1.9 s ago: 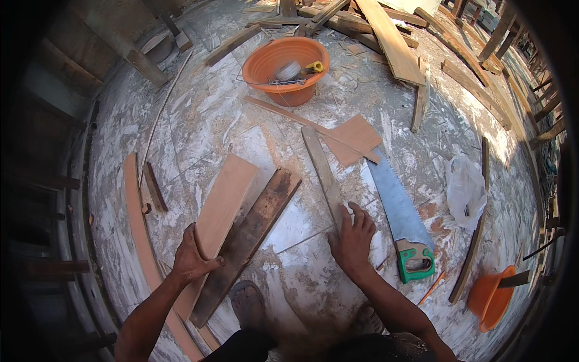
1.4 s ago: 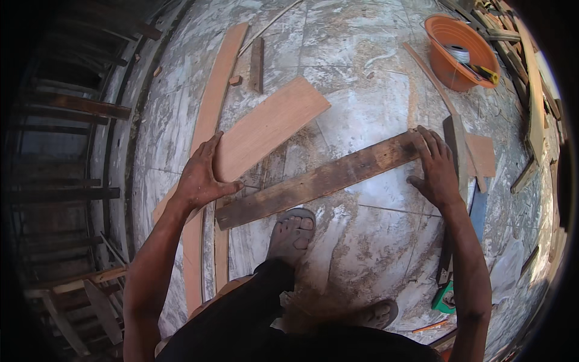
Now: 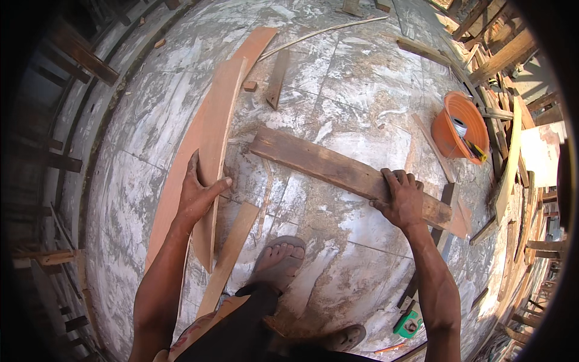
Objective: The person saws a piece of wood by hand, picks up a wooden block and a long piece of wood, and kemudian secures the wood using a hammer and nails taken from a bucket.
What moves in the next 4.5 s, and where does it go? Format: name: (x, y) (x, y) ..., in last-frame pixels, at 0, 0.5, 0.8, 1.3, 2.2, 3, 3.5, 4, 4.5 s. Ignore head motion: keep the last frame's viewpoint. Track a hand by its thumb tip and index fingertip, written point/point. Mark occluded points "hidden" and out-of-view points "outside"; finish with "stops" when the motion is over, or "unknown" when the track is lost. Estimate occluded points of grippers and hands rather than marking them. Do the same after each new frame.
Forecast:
wide reddish plywood board: (214, 154) (300, 166) (320, 206) (335, 209) (220, 106) (307, 178) (332, 164) (335, 180) (329, 180)
dark brown plank: (353, 175) (356, 206) (356, 206) (356, 206) (353, 196) (326, 202) stops
left hand: (230, 183)/(196, 152) (271, 221)/(266, 148) (279, 242)/(298, 172) (306, 237)/(328, 179) (235, 136)/(203, 98) (294, 202)/(314, 148) (240, 185)/(231, 168) (261, 194)/(258, 176) (259, 197)/(254, 183)
right hand: (376, 205)/(387, 171) outside outside (449, 280)/(461, 276) (375, 229)/(386, 194) (354, 208)/(358, 156) (395, 205)/(388, 161) (392, 207)/(386, 167) (362, 200)/(349, 163)

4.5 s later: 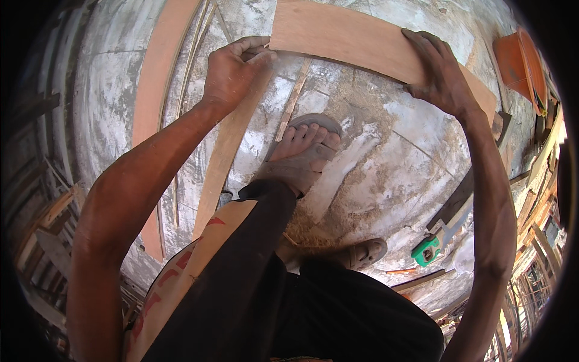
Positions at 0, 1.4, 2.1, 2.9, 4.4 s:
wide reddish plywood board: (380, 45) (430, 66) (405, 58) (389, 50) (399, 57)
left hand: (275, 57)/(266, 40) (294, 57)/(341, 2) (259, 51)/outside (278, 54)/(269, 44) (298, 60)/(281, 12)
right hand: (414, 85)/(407, 32) (403, 85)/(402, 36) (418, 87)/(415, 42) (428, 92)/(422, 48) (409, 92)/(406, 45)

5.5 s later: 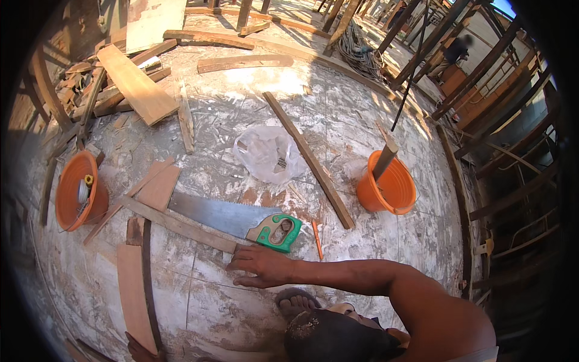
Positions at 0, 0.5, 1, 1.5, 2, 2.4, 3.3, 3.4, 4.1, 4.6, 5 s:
orange nail bucket: (386, 184) (393, 186) (361, 223) (357, 227) stops
left hand: (165, 348)/(126, 333) (163, 349)/(127, 331) (164, 350)/(125, 333) (163, 350)/(123, 333) (164, 351)/(123, 334) (164, 350)/(124, 333) (166, 346)/(125, 330) (166, 347)/(125, 330) (161, 348)/(125, 332) (151, 344)/(121, 331) (172, 314)/(136, 298)
right hand: (244, 282)/(238, 270) (396, 201)/(385, 205) (323, 243)/(306, 253) (359, 238)/(357, 239) (355, 240)/(357, 243) (355, 243)/(356, 244) (350, 250)/(352, 245) (351, 249)/(352, 244) (356, 251)/(354, 244) (361, 251)/(359, 250) (371, 236)/(368, 242)

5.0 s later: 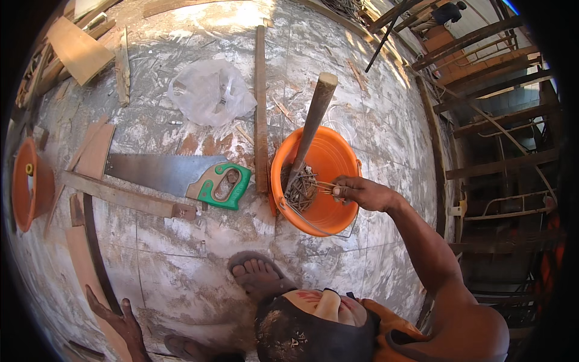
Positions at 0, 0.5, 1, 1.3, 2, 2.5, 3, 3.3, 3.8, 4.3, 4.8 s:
handful of nails: (324, 187) (230, 221) (222, 236) (216, 242) (231, 253) (224, 249) (224, 252) (228, 257) (231, 260) (233, 260) (210, 250)
left hand: (121, 298)/(88, 287) (194, 210)/(238, 181) (191, 218)/(219, 186) (181, 223)/(216, 187) (188, 224)/(252, 210) (173, 233)/(248, 212) (165, 232)/(241, 213) (169, 228)/(247, 219) (171, 230)/(252, 226) (177, 227)/(256, 226) (158, 242)/(206, 204)
right hand: (333, 190)/(330, 197) (245, 237)/(241, 230) (259, 223)/(248, 214) (329, 201)/(326, 195) (221, 227)/(224, 226) (239, 250)/(229, 231) (237, 236)/(217, 221) (240, 241)/(211, 233) (263, 240)/(243, 233) (276, 232)/(261, 224) (271, 237)/(267, 221)

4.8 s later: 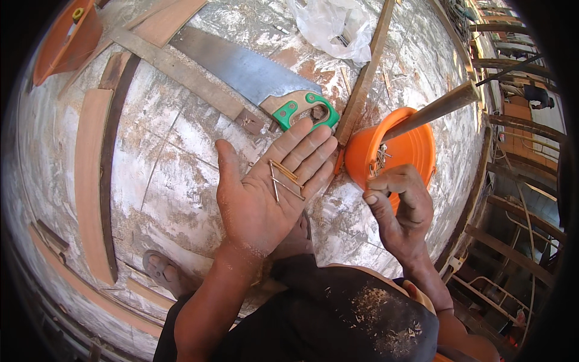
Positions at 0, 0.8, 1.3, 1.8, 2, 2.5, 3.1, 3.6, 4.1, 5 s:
handful of nails: (285, 178) (277, 171) (272, 168) (255, 164) (248, 163) (235, 161) (243, 174) hidden hidden (227, 151)
left hand: (217, 139)/(306, 123) (191, 155)/(291, 117) (192, 163)/(287, 120) (265, 160)/(282, 144) (256, 162)/(263, 153) (231, 172)/(231, 163) (236, 192)/(241, 196) (216, 168)/(224, 165) (209, 158)/(220, 154) (229, 163)/(229, 161)
right hand: (365, 198)/(372, 180) (401, 179)/(403, 178) (289, 186)/(291, 168) (273, 176)/(276, 176) (268, 168)/(272, 170) (240, 159)/(246, 165) (251, 162)/(247, 166) (215, 157)/(213, 159) (224, 155)/(220, 149) (383, 135)/(392, 92)

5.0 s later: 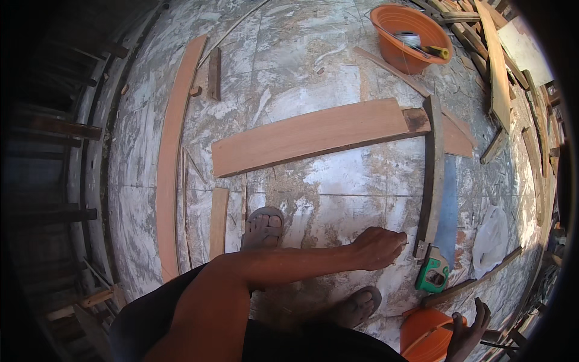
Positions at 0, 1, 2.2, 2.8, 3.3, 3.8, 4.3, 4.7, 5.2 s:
wooden-handled hatchet hammer: (484, 335) outside (439, 193) (431, 171) (427, 169) (423, 171) (423, 178) (424, 179) (417, 174)
handful of nails: (404, 243) (377, 167) (388, 123) (388, 127) (388, 128) (389, 126) hidden hidden hidden
left hand: (398, 249)/(395, 247) (388, 168)/(384, 165) (398, 126)/(392, 118) (395, 127)/(392, 121) (393, 131)/(390, 124) (395, 131)/(393, 123) (375, 140)/(362, 95) (375, 139)/(363, 96) (378, 139)/(366, 99)
right hand: (457, 316)/(479, 302) outside (434, 200)/(425, 210) (423, 184)/(426, 193) (414, 187)/(425, 192) (414, 186)/(423, 193) (413, 188)/(423, 193) (413, 189)/(422, 195) (410, 187)/(421, 188)

